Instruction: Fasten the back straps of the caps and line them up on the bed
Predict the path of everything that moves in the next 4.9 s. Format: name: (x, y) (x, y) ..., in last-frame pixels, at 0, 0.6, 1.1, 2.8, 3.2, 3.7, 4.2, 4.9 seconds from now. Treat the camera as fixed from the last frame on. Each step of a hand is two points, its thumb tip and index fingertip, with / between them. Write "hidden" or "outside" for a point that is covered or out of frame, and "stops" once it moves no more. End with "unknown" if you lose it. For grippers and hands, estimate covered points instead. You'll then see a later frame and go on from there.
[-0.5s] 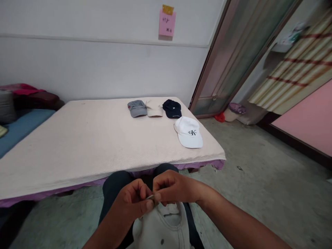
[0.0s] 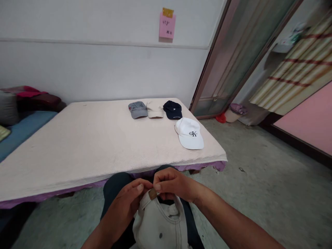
light blue baseball cap with dark logo: (160, 224) (144, 212) (156, 170) (157, 143) (159, 136) (160, 132) stops
left hand: (146, 184)/(152, 188) (131, 180)/(130, 180) (139, 144)/(144, 142) (141, 123)/(144, 124) (153, 142)/(151, 140) (157, 142)/(156, 137) (151, 150)/(152, 148) (129, 163)/(130, 162)
right hand: (154, 188)/(156, 191) (166, 199)/(158, 193) (177, 152)/(168, 151) (172, 124)/(168, 126) (167, 141)/(169, 136) (164, 144)/(168, 134) (173, 138)/(173, 136) (167, 155)/(163, 155)

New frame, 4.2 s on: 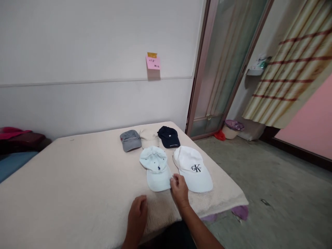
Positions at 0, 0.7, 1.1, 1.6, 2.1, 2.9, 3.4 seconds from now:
left hand: (144, 204)/(146, 198) (110, 237)/(114, 231) (115, 236)/(118, 231) (116, 236)/(119, 232) (103, 230)/(108, 230) (107, 225)/(108, 225) (105, 226)/(106, 226)
right hand: (172, 180)/(172, 176) (167, 211)/(162, 212) stops

